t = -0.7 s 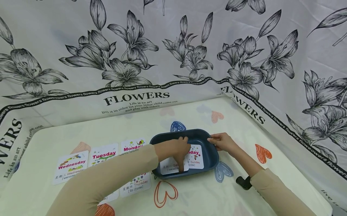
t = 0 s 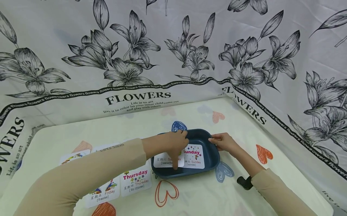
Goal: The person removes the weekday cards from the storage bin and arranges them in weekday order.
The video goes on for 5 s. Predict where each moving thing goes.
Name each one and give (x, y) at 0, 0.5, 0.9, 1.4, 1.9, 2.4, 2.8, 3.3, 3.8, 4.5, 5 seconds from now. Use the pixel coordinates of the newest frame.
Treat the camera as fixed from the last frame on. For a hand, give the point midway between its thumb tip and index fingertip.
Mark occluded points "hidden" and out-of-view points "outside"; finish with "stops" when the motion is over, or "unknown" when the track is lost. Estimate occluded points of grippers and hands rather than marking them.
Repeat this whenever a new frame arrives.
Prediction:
Saturday card: (169, 158) (145, 159) (122, 164) (94, 176) (62, 191) (61, 199) (61, 199) (62, 199) (61, 199) (67, 195) (67, 195)
left hand: (179, 157) (156, 157) (131, 164) (107, 174) (78, 187) (73, 201) (76, 201) (76, 200) (77, 189) (105, 163) (143, 140)

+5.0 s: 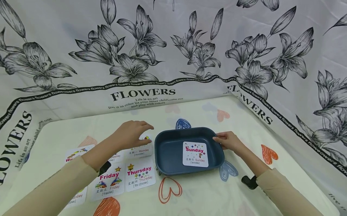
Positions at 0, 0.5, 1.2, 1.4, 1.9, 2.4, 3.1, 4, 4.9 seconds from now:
left hand: (148, 137) (174, 130) (196, 141) (197, 143) (197, 151) (196, 155) (196, 155) (198, 157) (194, 148)

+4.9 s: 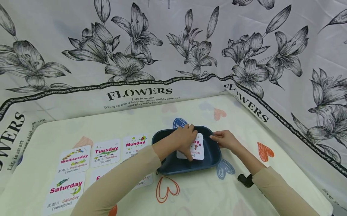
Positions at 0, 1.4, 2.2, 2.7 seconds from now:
Sunday card: (191, 147) (151, 159) (144, 204) (143, 207)
left hand: (191, 147) (147, 161) (145, 208) (143, 212)

